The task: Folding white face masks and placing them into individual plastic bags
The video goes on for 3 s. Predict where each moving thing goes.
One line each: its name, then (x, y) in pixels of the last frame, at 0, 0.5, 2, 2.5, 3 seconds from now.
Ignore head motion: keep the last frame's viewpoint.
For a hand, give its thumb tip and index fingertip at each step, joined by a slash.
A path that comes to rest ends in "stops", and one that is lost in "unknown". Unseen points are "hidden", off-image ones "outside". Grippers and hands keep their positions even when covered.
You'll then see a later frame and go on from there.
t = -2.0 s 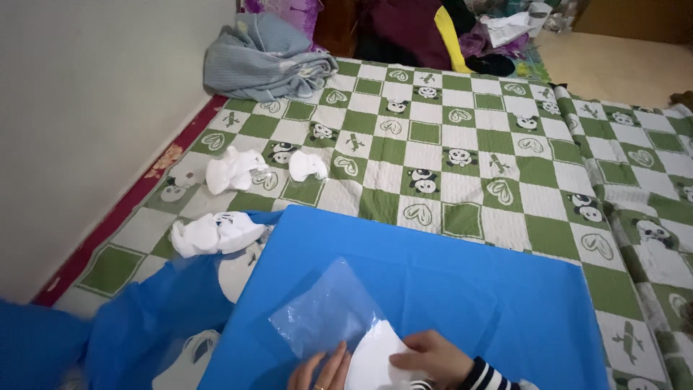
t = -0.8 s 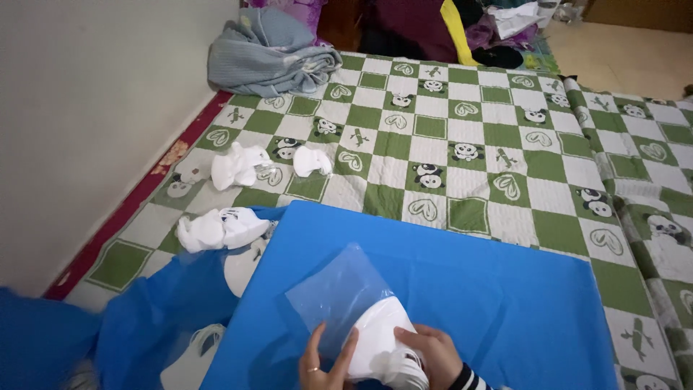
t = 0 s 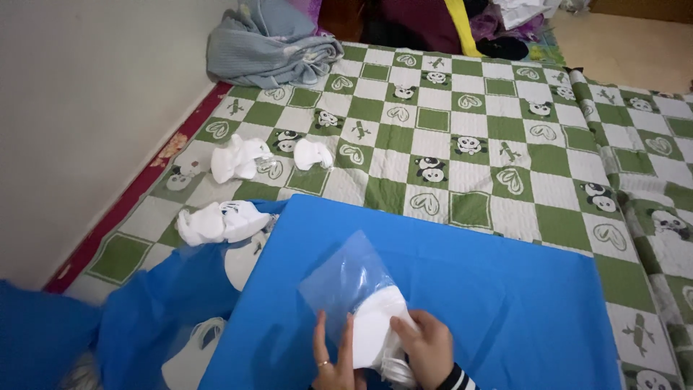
clear plastic bag: (349, 284) (352, 285) (371, 300) (383, 326) (414, 344)
small bundle of white masks: (381, 329) (388, 329) (393, 326) (380, 337) (406, 354)
left hand: (347, 381)/(351, 319) (352, 359)/(360, 324) (375, 360)/(387, 361) unknown
right hand: (396, 320)/(399, 322) (404, 315)/(404, 324) (418, 318)/(416, 323) (406, 331)/(399, 329) (432, 351)/(428, 347)

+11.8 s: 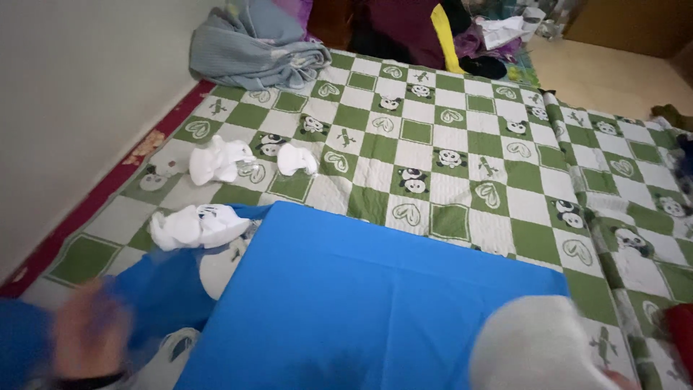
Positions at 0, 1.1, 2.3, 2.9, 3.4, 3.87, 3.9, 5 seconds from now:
thick stack of white masks: (533, 347) (490, 308) (480, 301) (475, 298) stops
white face mask: hidden hidden hidden hidden hidden (449, 310) (448, 311) (364, 309)
right hand: (521, 357)/(505, 354) (510, 335)/(511, 315) (540, 331)/(513, 311) (483, 356)/(476, 310) (476, 340)/(465, 321) (443, 357)/(432, 335) (439, 359)/(429, 337) (422, 355)/(412, 341)

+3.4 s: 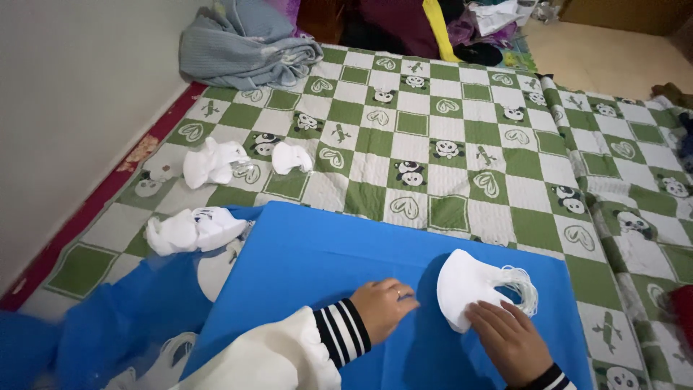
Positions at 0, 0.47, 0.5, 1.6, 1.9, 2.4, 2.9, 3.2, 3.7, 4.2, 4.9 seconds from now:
white face mask: hidden (443, 303) (440, 304) (354, 306) (353, 304) (351, 296) (348, 307) stops
white face mask: hidden hidden hidden hidden hidden hidden hidden hidden (450, 294) (452, 295) (382, 296)
left hand: (399, 308)/(418, 302) (418, 304)/(408, 278) (416, 308)/(408, 281) (336, 322)/(349, 294) (337, 323)/(345, 293) (336, 321)/(344, 290) (326, 324)/(330, 293) (351, 351)/(359, 322) (434, 343)/(423, 304) (440, 306)/(439, 294) (361, 306)/(367, 279)
right hand: (477, 331)/(465, 312) (444, 349)/(432, 327) (440, 351)/(429, 329) (422, 347)/(412, 334) (427, 344)/(420, 321) (431, 384)/(412, 351) (473, 348)/(438, 317) (462, 341)/(442, 302) (455, 327)/(445, 304) (456, 331)/(449, 302) (441, 327)/(434, 324)

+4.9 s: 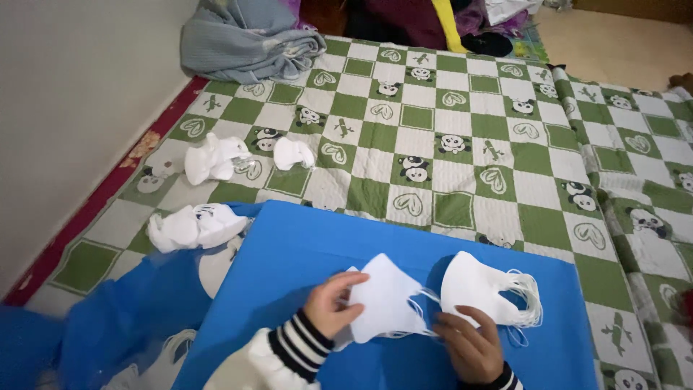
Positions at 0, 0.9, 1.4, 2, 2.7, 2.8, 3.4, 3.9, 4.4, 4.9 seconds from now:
white face mask: (383, 299) (359, 312) (359, 313) (358, 313) (358, 313) (358, 313) (358, 313) hidden hidden hidden
white face mask: hidden hidden hidden (472, 300) (472, 293) (471, 292) (416, 309) (358, 304) (355, 316) (355, 315)
left hand: (362, 307)/(369, 279) (338, 320)/(340, 291) (337, 318)/(341, 293) (336, 313)/(340, 295) (345, 289)/(355, 271) (362, 291)/(375, 280) (400, 304)/(394, 305) (340, 302)/(333, 301) (334, 314)/(331, 295) (342, 288)/(329, 288)
right hand: (444, 330)/(437, 326) (424, 336)/(412, 324) (432, 339)/(417, 327) (476, 284)/(476, 249) (484, 261)/(481, 260) (487, 264)/(483, 264) (447, 313)/(435, 282) (418, 304)/(408, 282) (408, 310)/(401, 293) (405, 307)/(402, 290)

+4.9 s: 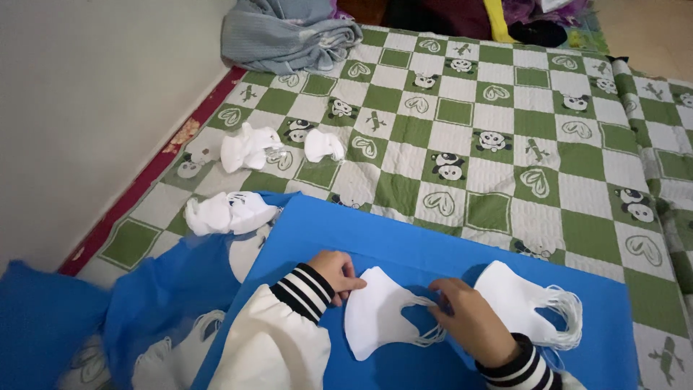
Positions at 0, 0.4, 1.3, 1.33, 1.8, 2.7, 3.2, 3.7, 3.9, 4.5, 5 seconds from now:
white face mask: hidden hidden (506, 308) (506, 308) (506, 306) (520, 312) (416, 327) (377, 304) (375, 309) (378, 314) (378, 314)
left hand: (366, 284)/(352, 283) (364, 282)/(352, 277) (366, 283)/(352, 275) (366, 283)/(352, 275) (365, 282)/(352, 274) (396, 285)/(395, 273) (397, 315)/(390, 314) (359, 295)/(358, 286) (356, 302)/(355, 286) (358, 309)/(351, 286) (365, 296)/(354, 282)
right hand: (430, 309)/(427, 291) (442, 315)/(425, 297) (538, 287)/(533, 275) (533, 289)/(529, 275) (525, 297)/(525, 280) (556, 307)/(560, 301) (459, 322)/(459, 312) (440, 314)/(435, 290) (438, 325)/(432, 296) (440, 322)/(432, 294) (441, 317)/(435, 308)

